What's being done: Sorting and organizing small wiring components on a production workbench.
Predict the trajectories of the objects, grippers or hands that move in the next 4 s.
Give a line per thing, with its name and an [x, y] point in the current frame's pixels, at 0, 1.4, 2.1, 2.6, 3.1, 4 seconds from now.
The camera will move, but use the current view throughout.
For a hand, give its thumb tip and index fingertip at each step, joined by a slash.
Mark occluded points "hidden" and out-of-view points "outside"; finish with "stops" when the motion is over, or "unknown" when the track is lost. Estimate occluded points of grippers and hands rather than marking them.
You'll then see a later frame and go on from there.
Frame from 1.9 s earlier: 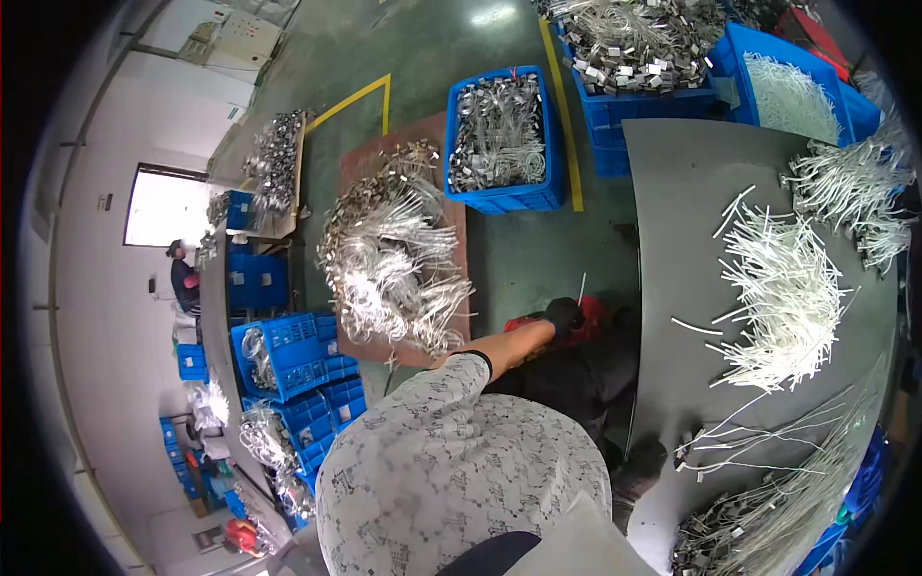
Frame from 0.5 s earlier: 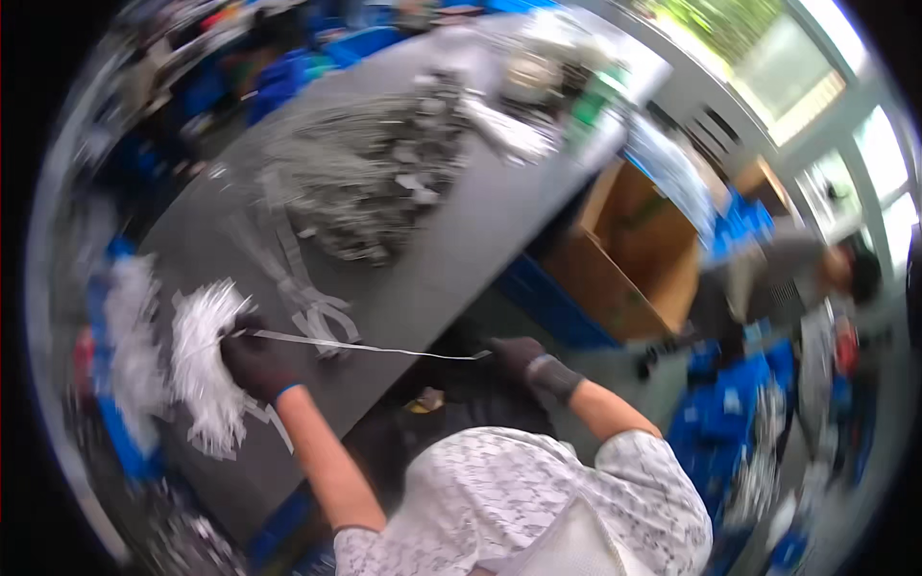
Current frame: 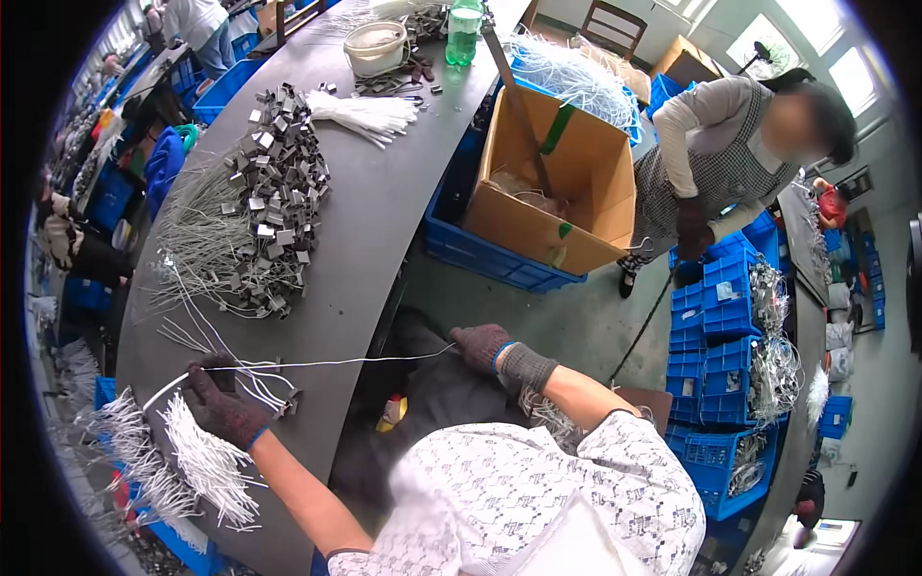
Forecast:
thin wire with metal terminal: [331, 361] [228, 355] [225, 341] stops
short white sleeve tube: [163, 392] [281, 377] [277, 370] hidden hidden hidden
thin wire with metal terminal: hidden hidden hidden [339, 262] [391, 298] [352, 335]
short white sleeve tube: hidden hidden [275, 481] [297, 485] [279, 453] [226, 387]
left hand: [194, 369]/[201, 362] [297, 386]/[304, 395] [285, 482]/[281, 489] [295, 488]/[302, 489] [276, 450]/[278, 445] [240, 383]/[247, 379]
right hand: [466, 348]/[461, 340] [319, 382]/[315, 376] [306, 268]/[294, 238] [387, 284]/[397, 283] [500, 341]/[501, 337] [488, 328]/[492, 319]

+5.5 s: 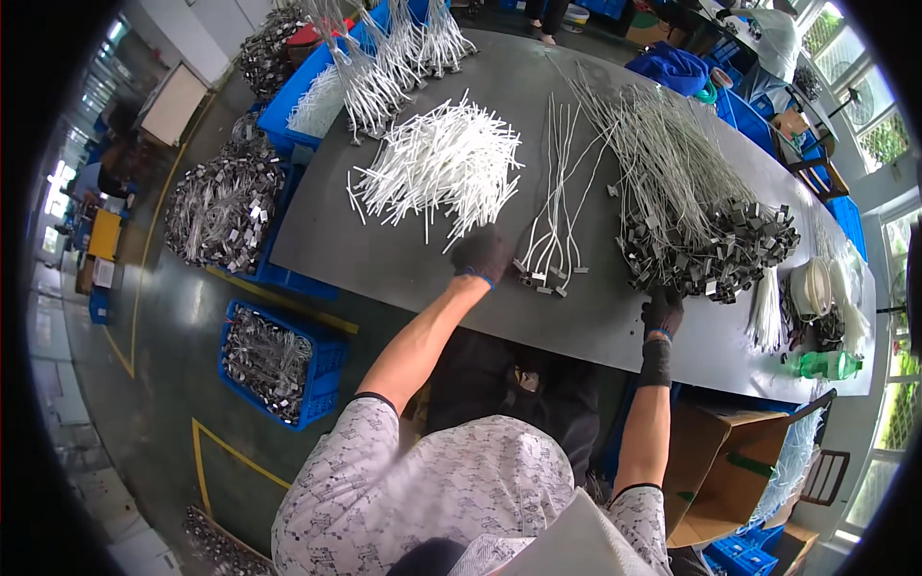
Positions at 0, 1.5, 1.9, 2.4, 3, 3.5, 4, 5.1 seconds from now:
thin wire with metal terminal: hidden [616, 332] [608, 350] [629, 241] [594, 205] hidden hidden hidden
short white sleeve tube: hidden [598, 235] [596, 226] [622, 307] [595, 264] hidden hidden hidden
thin wire with metal terminal: hidden hidden hidden hidden hidden hidden [647, 332] [599, 329]
left hand: [504, 240]/[494, 239] [620, 254]/[624, 263] [612, 248]/[613, 259] [619, 334]/[616, 334] [595, 296]/[593, 295] [473, 235]/[460, 233] [471, 249]/[471, 256] [580, 222]/[584, 230]
right hand: [660, 287]/[661, 287] [597, 425]/[598, 424] [593, 444]/[594, 442] [618, 340]/[623, 329] [603, 293]/[593, 291] [633, 296]/[641, 302] [603, 445]/[606, 439] [602, 434]/[603, 430]

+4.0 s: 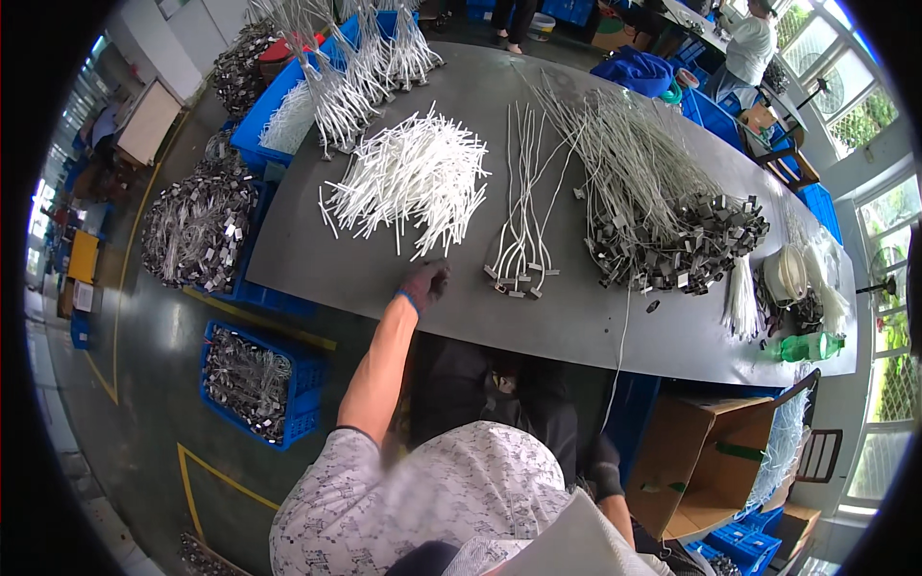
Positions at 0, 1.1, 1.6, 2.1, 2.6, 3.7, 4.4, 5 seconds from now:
thin wire with metal terminal: [624, 331] [575, 330] [598, 322] [532, 245] hidden hidden hidden hidden
short white sleeve tube: hidden [522, 209] [585, 242] [542, 277] hidden hidden hidden hidden
thin wire with metal terminal: hidden hidden hidden hidden hidden [598, 336] [571, 317] [566, 308]
left hand: [445, 259]/[445, 266] [549, 226]/[554, 234] [601, 271]/[591, 279] [554, 304]/[557, 305] [517, 277]/[513, 278] [387, 221]/[387, 223] [547, 243]/[550, 242] [562, 249]/[562, 259]
right hand: [589, 445]/[592, 439] [587, 434]/[588, 430] [588, 415]/[588, 410] [580, 296]/[568, 292] [580, 269]/[596, 253] [587, 436]/[590, 433] [589, 407]/[588, 399] [585, 408]/[585, 399]

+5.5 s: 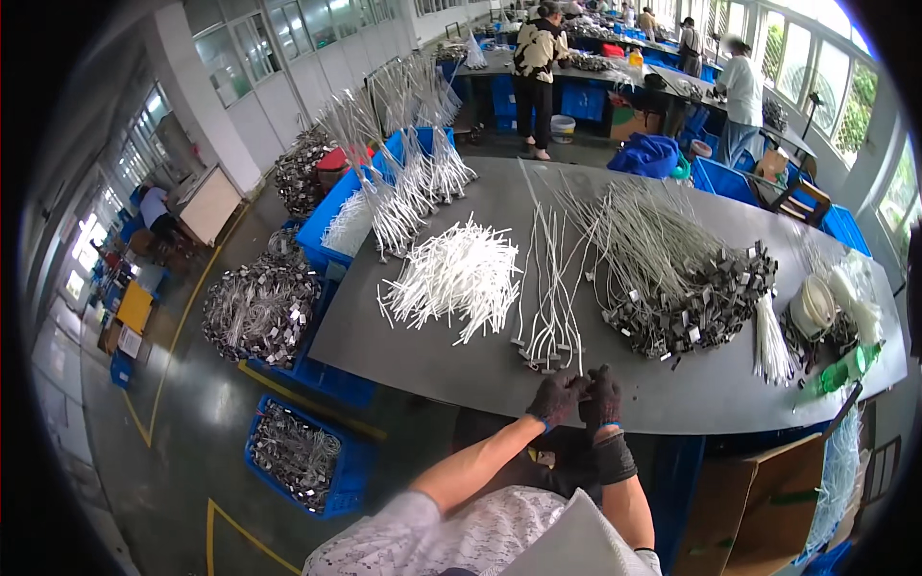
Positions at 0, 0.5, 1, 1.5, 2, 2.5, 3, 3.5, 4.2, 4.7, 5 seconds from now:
thin wire with metal terminal: hidden hidden [656, 348] [654, 377] [657, 382] [646, 446] [627, 471] [579, 420] [593, 429] [626, 377] [642, 377]
short white sleeve tube: hidden hidden hidden [461, 343] [512, 348] [564, 352] [612, 354] [525, 327] [559, 334] [543, 337] [571, 330]
left hand: [588, 379]/[585, 384] [514, 325]/[508, 328] [459, 339]/[455, 335] [472, 340]/[474, 346] [636, 415]/[634, 419] [647, 384]/[654, 389] [607, 375]/[608, 383] [554, 353]/[559, 349] [569, 354]/[574, 359] [572, 341]/[582, 348] [551, 321]/[563, 319]
right hand: [608, 367]/[591, 371] [648, 346]/[661, 335] [643, 383]/[646, 383] [653, 429]/[655, 428] [642, 427]/[643, 426] [637, 523]/[639, 524] outside/[600, 575] [601, 513]/[608, 510] [608, 524]/[612, 520] [599, 448]/[600, 442] [599, 465]/[599, 460]

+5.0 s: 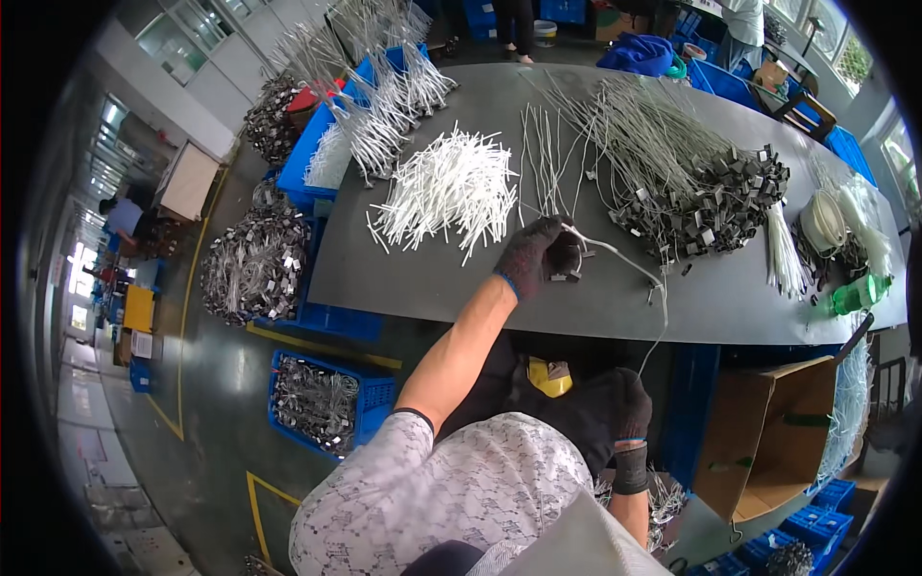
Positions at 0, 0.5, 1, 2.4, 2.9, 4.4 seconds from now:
thin wire with metal terminal: [660, 285] [590, 314] [593, 213] hidden hidden hidden
short white sleeve tube: [579, 235] [571, 236] [600, 302] hidden hidden hidden
thin wire with metal terminal: hidden hidden hidden [664, 343] [621, 288] [600, 288]
left hand: [557, 226]/[570, 224] [560, 211]/[568, 216] [608, 324]/[603, 330] [476, 265]/[477, 270] [594, 206]/[596, 210] [592, 220]/[592, 227]
right hand: [619, 381]/[619, 374] [604, 421]/[604, 423] [608, 323]/[594, 320] [642, 443]/[643, 444] [633, 374]/[636, 372] [610, 371]/[608, 373]

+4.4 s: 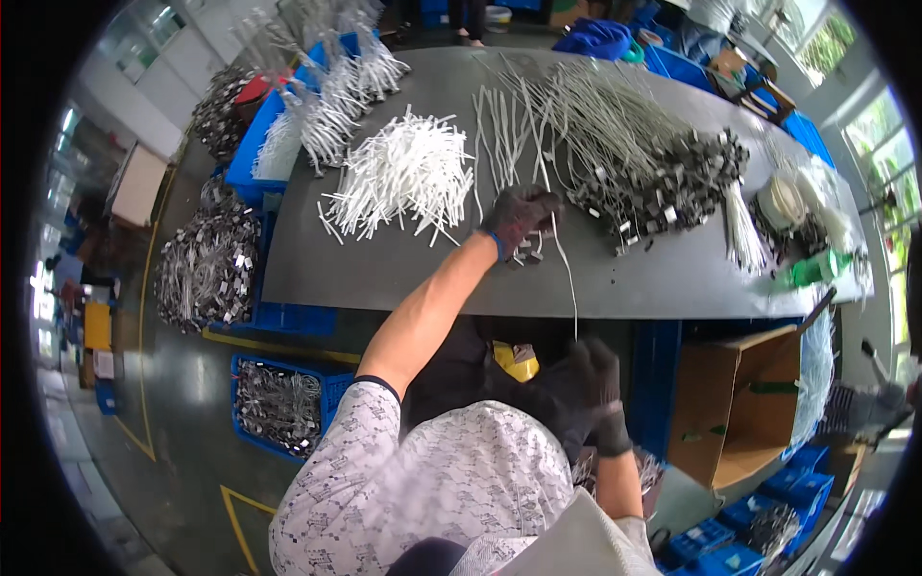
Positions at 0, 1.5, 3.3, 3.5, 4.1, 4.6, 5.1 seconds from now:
thin wire with metal terminal: hidden [620, 269] [548, 176] [534, 188] hidden hidden hidden
short white sleeve tube: hidden hidden [563, 258] [546, 245] hidden hidden hidden
thin wire with metal terminal: hidden hidden hidden hidden hidden [640, 251] [642, 308]
short white sleeve tube: hidden hidden hidden hidden hidden [455, 247] [552, 216]
left hand: [557, 198]/[556, 206] [473, 236]/[468, 244] [573, 270]/[575, 282] [556, 248]/[557, 261] [454, 245]/[434, 244] [455, 267]/[455, 270] [569, 235]/[571, 237]
right hand: [581, 349]/[578, 351] [613, 364]/[614, 368] [573, 288]/[575, 272] [585, 278]/[585, 270] [636, 256]/[655, 242] [617, 319]/[615, 313] [608, 426]/[608, 422]

